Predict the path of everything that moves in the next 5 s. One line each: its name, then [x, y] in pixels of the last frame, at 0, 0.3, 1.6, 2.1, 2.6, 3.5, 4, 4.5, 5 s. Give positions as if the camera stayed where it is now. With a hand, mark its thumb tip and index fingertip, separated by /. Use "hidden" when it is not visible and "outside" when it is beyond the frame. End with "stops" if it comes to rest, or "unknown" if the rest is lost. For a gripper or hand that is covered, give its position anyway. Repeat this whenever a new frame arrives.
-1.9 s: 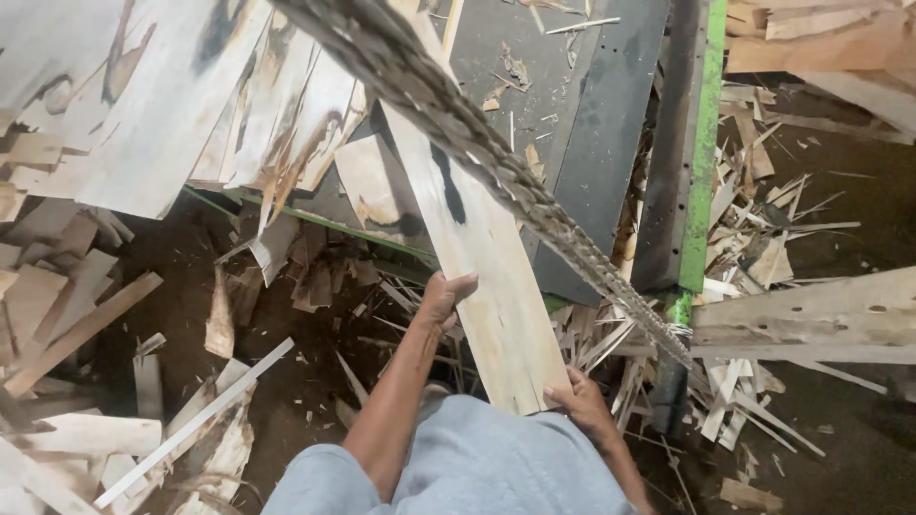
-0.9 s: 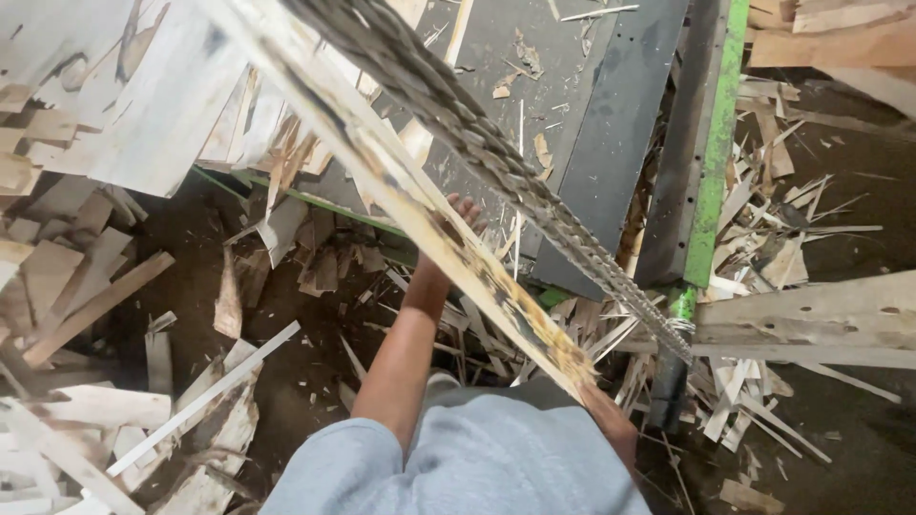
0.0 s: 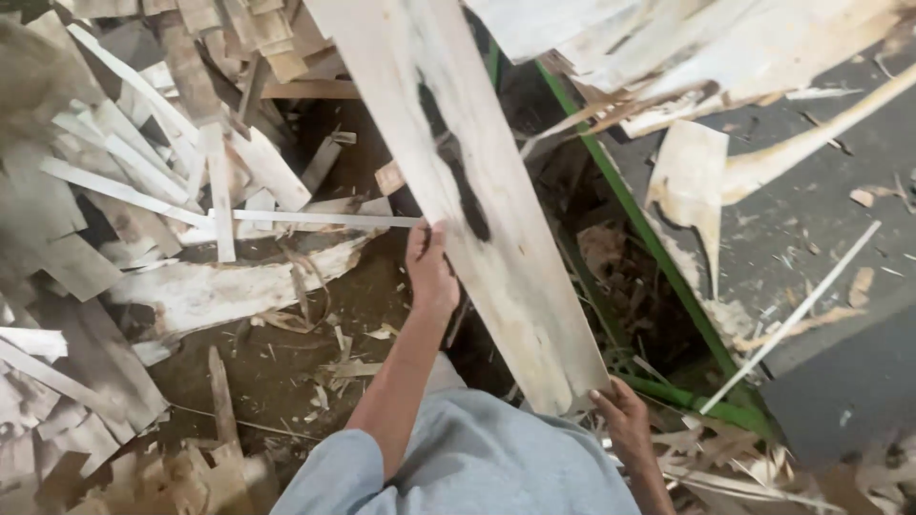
veneer board with a black streak: [444, 157] [168, 102] hidden hidden hidden hidden hidden hidden hidden
wide veneer sheet with a dark-rimmed hole: [601, 21] [601, 21] [601, 21] outside outside outside [716, 43] [721, 50] [718, 67]
left hand: [442, 219]/[443, 209] [139, 182]/[170, 156] [478, 138]/[475, 133] [488, 85]/[494, 85] [493, 98]/[511, 114] [549, 142]/[564, 140] [520, 132]/[520, 137] [535, 149]/[532, 157] [550, 144]/[544, 153]
right hand: [592, 390]/[590, 376] [363, 269]/[364, 212] [521, 228]/[524, 217] [525, 136]/[530, 136] [575, 179]/[578, 189] [581, 204]/[596, 212] [581, 218]/[583, 234] [592, 220]/[617, 236] [598, 241]/[618, 257]

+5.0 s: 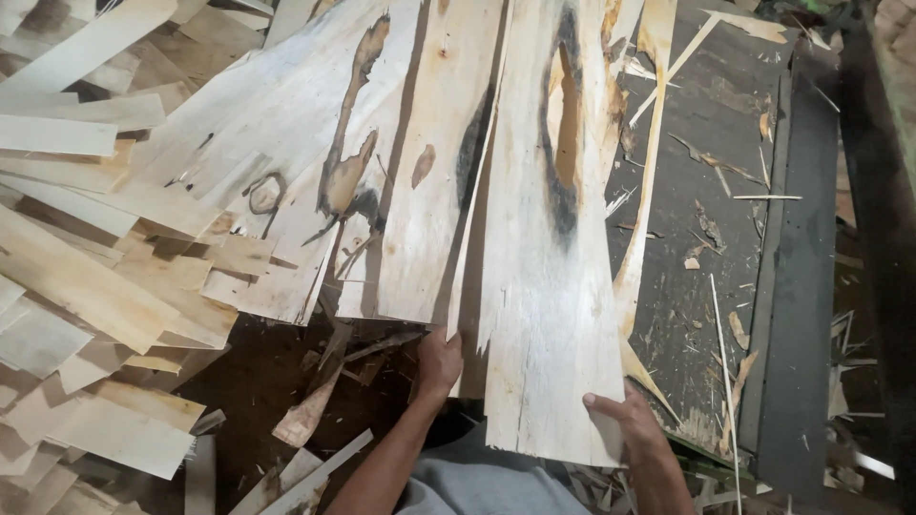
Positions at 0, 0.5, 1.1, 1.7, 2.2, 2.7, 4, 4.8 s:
wide veneer sheet with a dark-rimmed hole: [558, 207] [557, 215] [536, 199] [513, 235] [541, 231] [543, 200] stops
long pale veneer strip: [475, 179] [483, 189] [460, 183] [438, 211] [434, 176] [458, 188] [690, 291] [767, 343]
left hand: [459, 332]/[457, 339] [449, 328]/[452, 338] [438, 311]/[446, 316] [434, 306]/[426, 332] [398, 292]/[387, 319] [437, 383]/[440, 379] [604, 455]/[606, 423] outside
right hand: [584, 399]/[592, 382] [565, 397]/[575, 375] [540, 382]/[553, 351] [545, 415]/[557, 381] [575, 427]/[580, 410] [503, 353]/[514, 322] [644, 498]/[655, 460] outside

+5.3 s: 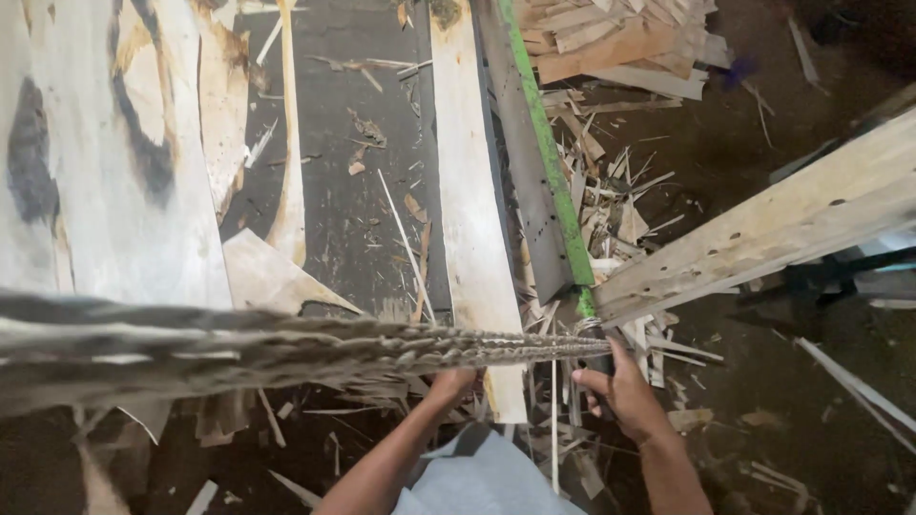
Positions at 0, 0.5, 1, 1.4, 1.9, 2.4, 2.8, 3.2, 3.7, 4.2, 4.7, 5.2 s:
long pale veneer strip: [467, 179] [472, 168] [466, 163] [460, 177] [449, 176] [445, 152] [447, 144] [471, 181] [479, 183] [474, 189] [486, 192] [486, 194]
green cutter blade lever with black handle: [544, 143] [538, 152] [524, 161] [528, 168] [524, 173] [530, 160] [540, 158] [546, 165] [543, 163] [554, 144] [540, 154] [539, 164]
left hand: [480, 355]/[484, 360] [487, 334]/[477, 319] [489, 324]/[482, 309] [488, 319]/[480, 309] [455, 324]/[446, 316] [480, 352]/[440, 311] [441, 318]/[433, 292] [457, 338]/[455, 312] [489, 363]/[477, 330] [478, 389]/[474, 366] [507, 359]/[491, 322] [497, 365]/[483, 328]
right hand: [574, 372]/[582, 340] [571, 381]/[582, 344] [565, 384]/[575, 348] [572, 381]/[587, 346] [550, 384]/[559, 362] [553, 383]/[565, 356] [563, 382]/[577, 357] [567, 381]/[581, 356] [563, 378]/[574, 356] [595, 358]/[596, 334] [573, 368]/[578, 344] [568, 375]/[572, 346]

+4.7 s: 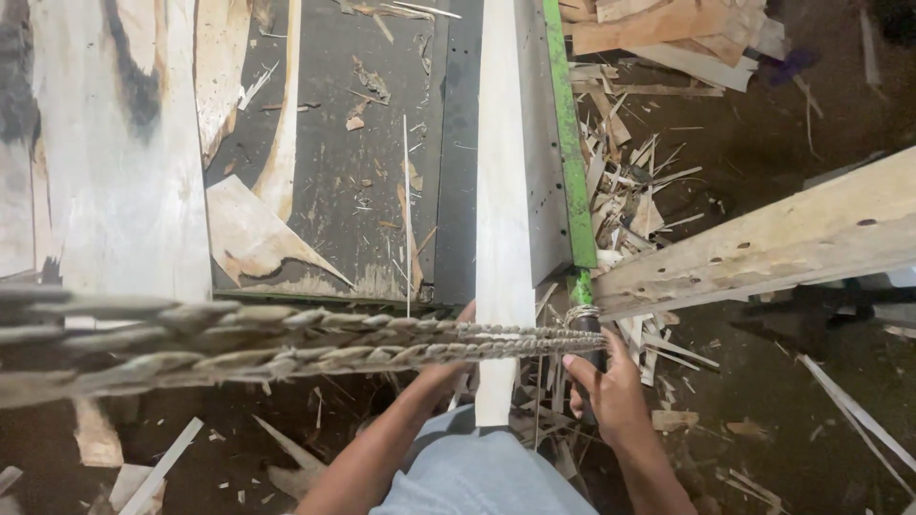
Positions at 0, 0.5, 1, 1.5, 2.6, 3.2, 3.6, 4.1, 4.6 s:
long pale veneer strip: [502, 157] [504, 158] [499, 149] [493, 143] [480, 166] [496, 192] [455, 181] [243, 201] [272, 198]
green cutter blade lever with black handle: [567, 122] [564, 133] [565, 134] [555, 139] [569, 158] [577, 164] [577, 164] [576, 169] [587, 162]
left hand: [501, 336]/[490, 296] [491, 339]/[481, 300] [491, 305]/[484, 263] [485, 290]/[476, 251] [450, 300]/[451, 283] [473, 301]/[472, 285] [461, 246]/[460, 233] [366, 218]/[361, 216] [366, 208]/[361, 206]
right hand: [568, 356]/[577, 331] [561, 361]/[570, 332] [571, 366]/[582, 323] [559, 355]/[571, 327] [565, 351]/[572, 319] [484, 378]/[480, 359] [496, 373]/[490, 369] [584, 358]/[583, 331] [580, 356]/[591, 315]

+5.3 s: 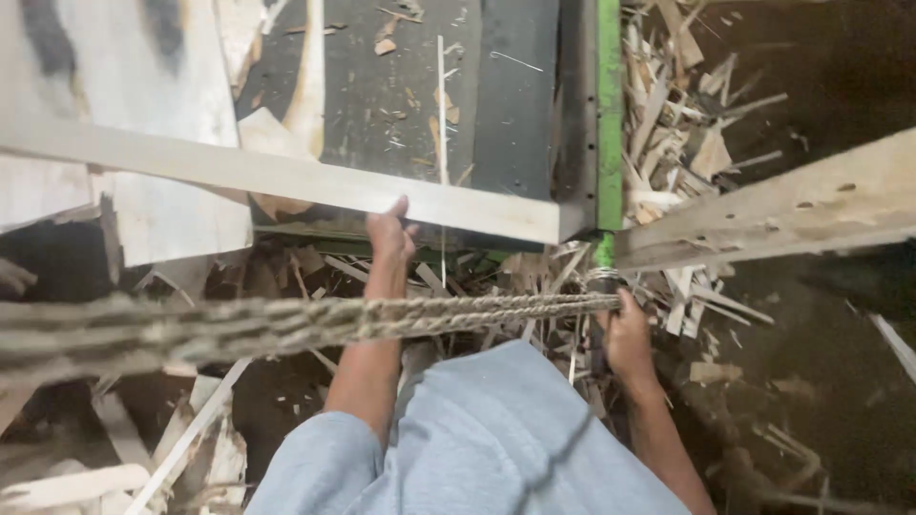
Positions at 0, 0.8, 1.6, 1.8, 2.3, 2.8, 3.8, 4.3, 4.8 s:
long pale veneer strip: [272, 175] [330, 228] [134, 242] outside hidden hidden hidden hidden hidden
narrow white veneer strip: hidden hidden hidden hidden hidden [589, 118] [595, 141] [651, 59] outside
green cutter blade lever with black handle: [608, 93] [642, 86] stops
left hand: [403, 199]/[396, 193] [388, 237]/[389, 233] [94, 298]/[122, 264] [121, 339]/[158, 292] [418, 274]/[422, 268] [509, 183]/[499, 160] [507, 194]/[490, 168] [510, 199]/[495, 173] [430, 50]/[428, 0]
right hand: [590, 311]/[601, 292] [579, 335]/[577, 325] [443, 276]/[446, 250] [266, 320]/[258, 267] [486, 340]/[490, 330] [518, 293]/[518, 288] [542, 245]/[538, 238] [622, 239]/[613, 231] [601, 176]/[601, 172]

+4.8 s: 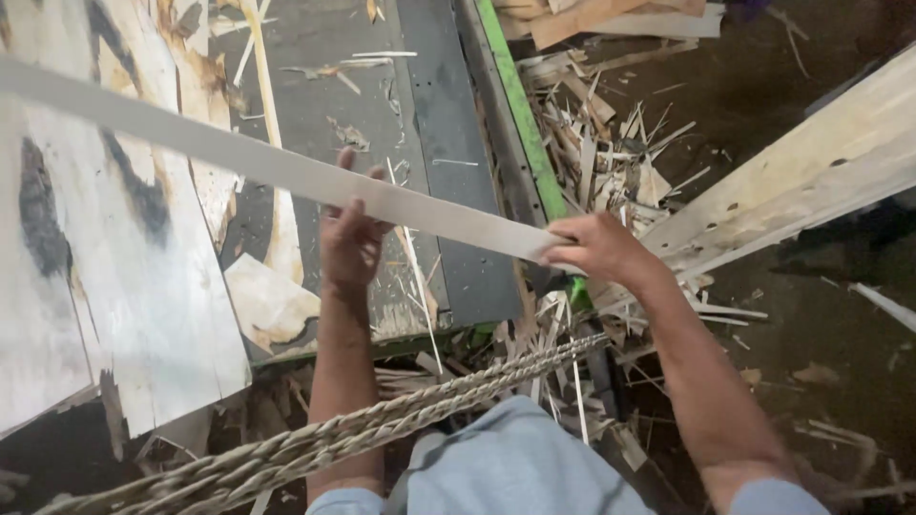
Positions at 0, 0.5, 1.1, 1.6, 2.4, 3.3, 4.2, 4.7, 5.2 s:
narrow white veneer strip: [286, 172] [237, 285] [279, 267] [269, 242] [361, 259] [284, 233] [358, 195] [343, 194] [122, 270]
green cutter blade lever with black handle: [525, 129] [525, 129] [528, 176] [525, 158] [516, 163] [531, 172] [499, 174] [471, 192] [477, 227]
left hand: [357, 200]/[349, 157] [280, 267]/[276, 256] [382, 245]/[383, 241] [377, 231]/[373, 228] [299, 328]/[291, 328] [285, 230]/[270, 229] [361, 351]/[344, 339] [385, 342]/[385, 338] [305, 416]/[306, 404]
right hand: [543, 259]/[543, 253] [633, 310]/[642, 285] [574, 371]/[587, 331] [553, 376]/[569, 359] [567, 377]/[581, 349] [580, 392]/[606, 356] [565, 360]/[582, 343] [559, 345]/[571, 339] [492, 372]/[496, 371]

